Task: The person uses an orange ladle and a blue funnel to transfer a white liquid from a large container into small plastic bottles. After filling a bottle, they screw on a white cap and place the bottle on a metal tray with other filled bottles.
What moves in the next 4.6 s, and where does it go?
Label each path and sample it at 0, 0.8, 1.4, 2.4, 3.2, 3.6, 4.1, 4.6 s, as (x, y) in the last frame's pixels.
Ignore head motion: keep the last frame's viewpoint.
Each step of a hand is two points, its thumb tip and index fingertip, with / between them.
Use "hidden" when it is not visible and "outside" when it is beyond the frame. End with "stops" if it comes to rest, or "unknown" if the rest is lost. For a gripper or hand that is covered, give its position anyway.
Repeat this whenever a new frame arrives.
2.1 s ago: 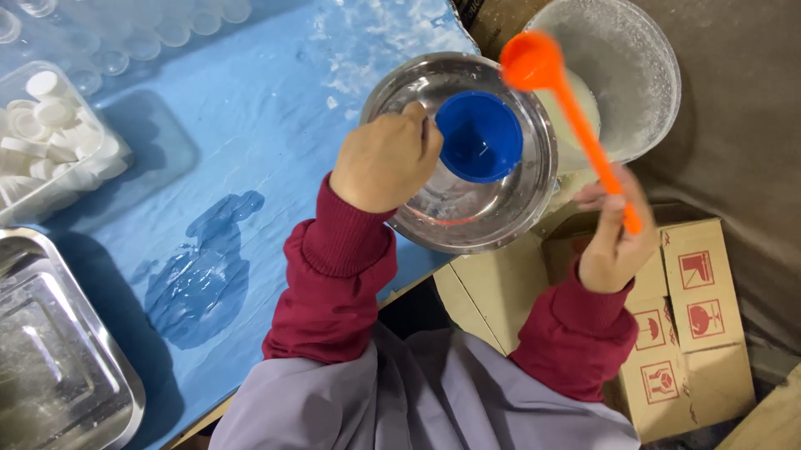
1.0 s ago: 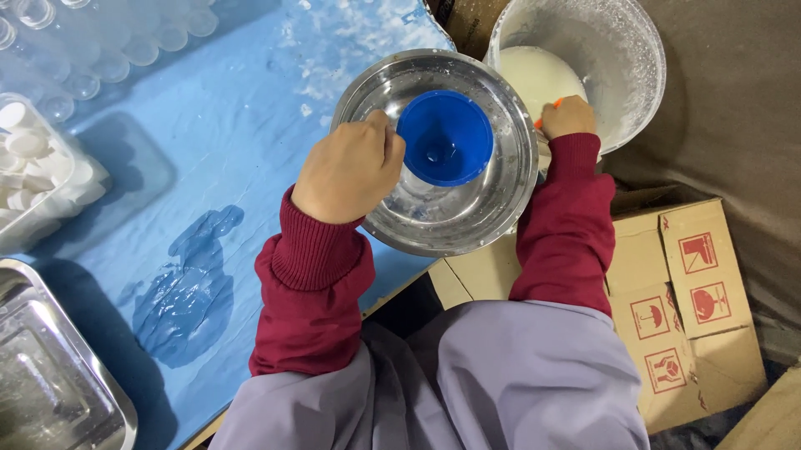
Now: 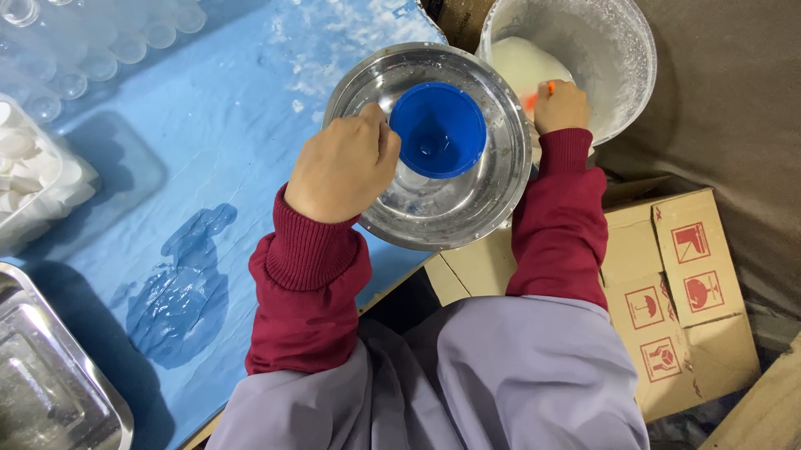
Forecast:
orange ladle: (536, 98) (522, 90) (549, 64) (558, 76) (556, 95) (588, 81) (569, 142) (562, 150)
right hand: (546, 84)/(542, 108) (540, 81)/(524, 90) (559, 70)/(559, 69) (615, 89)/(602, 82) (609, 131)/(596, 116) (671, 144)/(647, 122) (716, 221)/(672, 194) (689, 270)/(673, 241)

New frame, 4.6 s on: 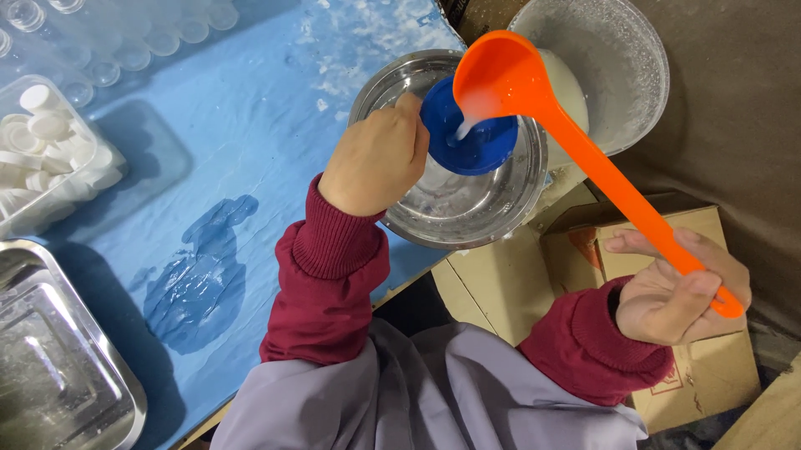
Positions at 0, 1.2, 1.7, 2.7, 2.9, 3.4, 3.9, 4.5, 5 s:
orange ladle: (586, 155) (555, 179) (635, 120) (548, 106) (572, 82) (576, 101) (632, 92) (594, 160) (573, 170)
right hand: (708, 273)/(693, 246) (667, 292)/(642, 263) (736, 265)/(723, 222) (581, 108)/(572, 105) (630, 105)/(612, 98) (642, 138)/(621, 125) (770, 191)/(732, 153) (735, 271)/(707, 253) (692, 303)/(679, 276)

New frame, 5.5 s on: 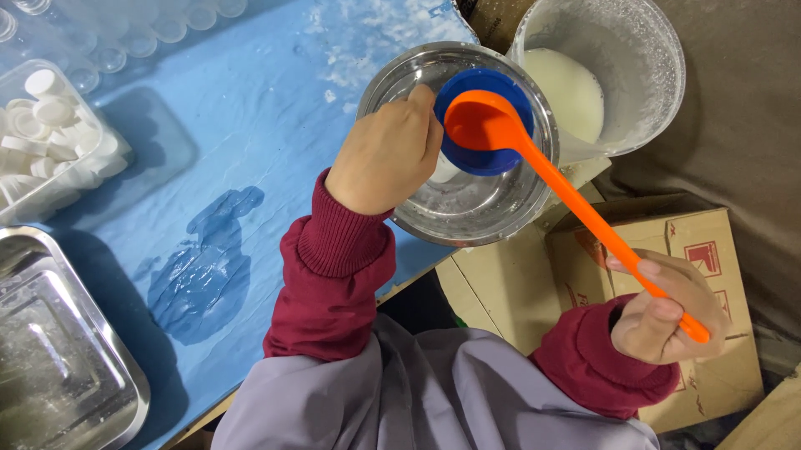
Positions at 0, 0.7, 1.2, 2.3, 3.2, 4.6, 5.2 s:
orange ladle: (558, 185) (636, 62) (559, 117) (628, 82) (603, 159) (610, 140) (584, 88)
right hand: (668, 299)/(650, 265) (682, 130)/(667, 103) (570, 112)/(564, 111) (723, 152)/(691, 124) (768, 248)/(764, 227) (740, 281)/(730, 251) (613, 107)/(610, 98)

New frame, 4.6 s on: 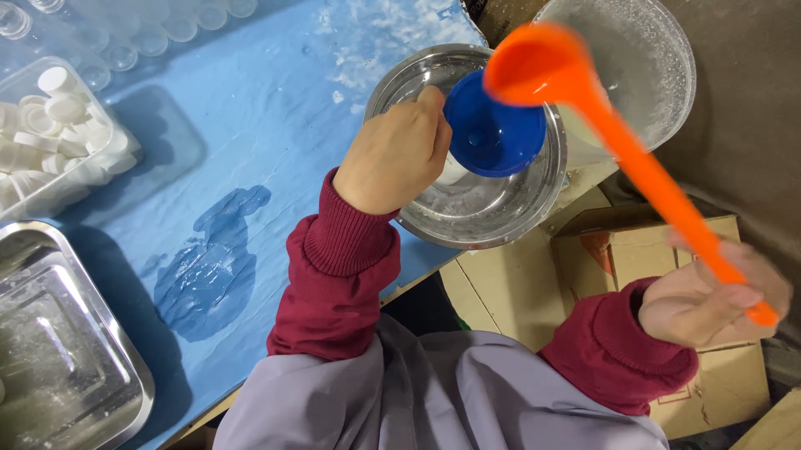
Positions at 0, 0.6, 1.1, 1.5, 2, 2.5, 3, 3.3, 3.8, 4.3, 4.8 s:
orange ladle: (619, 145) (593, 92) (570, 112) (627, 81) (627, 99) (643, 126) (624, 163) (598, 160) (583, 171) (590, 170) (649, 81)
right hand: (750, 290)/(740, 260) (622, 112)/(619, 103) (589, 111)/(581, 108) (711, 116)/(682, 105) (710, 147)/(682, 131) (800, 230)/(773, 200) (783, 288)/(766, 262) (728, 288)/(714, 261) (714, 283)/(700, 261) (724, 282)/(705, 261) (742, 166)/(714, 134)

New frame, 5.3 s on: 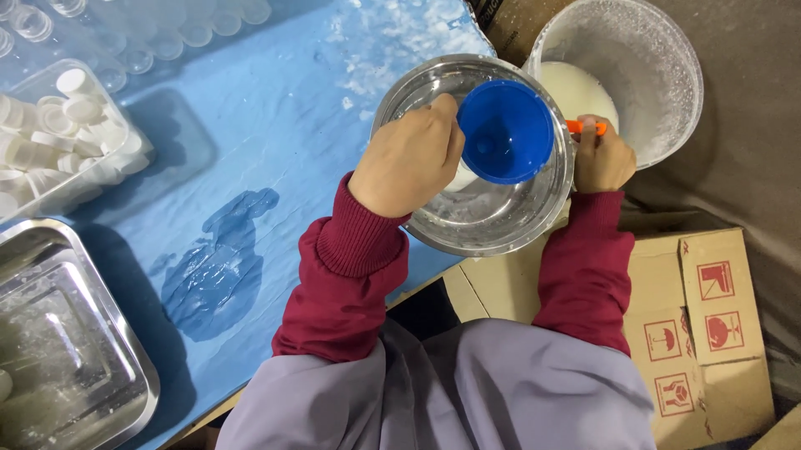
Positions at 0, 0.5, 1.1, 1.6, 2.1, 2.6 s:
orange ladle: (576, 126) (612, 103) (625, 112) (624, 123) (664, 132) (624, 181)
right hand: (590, 122)/(583, 123) (681, 128)/(657, 119) (698, 159)/(669, 145) (700, 168)/(672, 157) outside/(770, 201) (790, 311)/(775, 281)

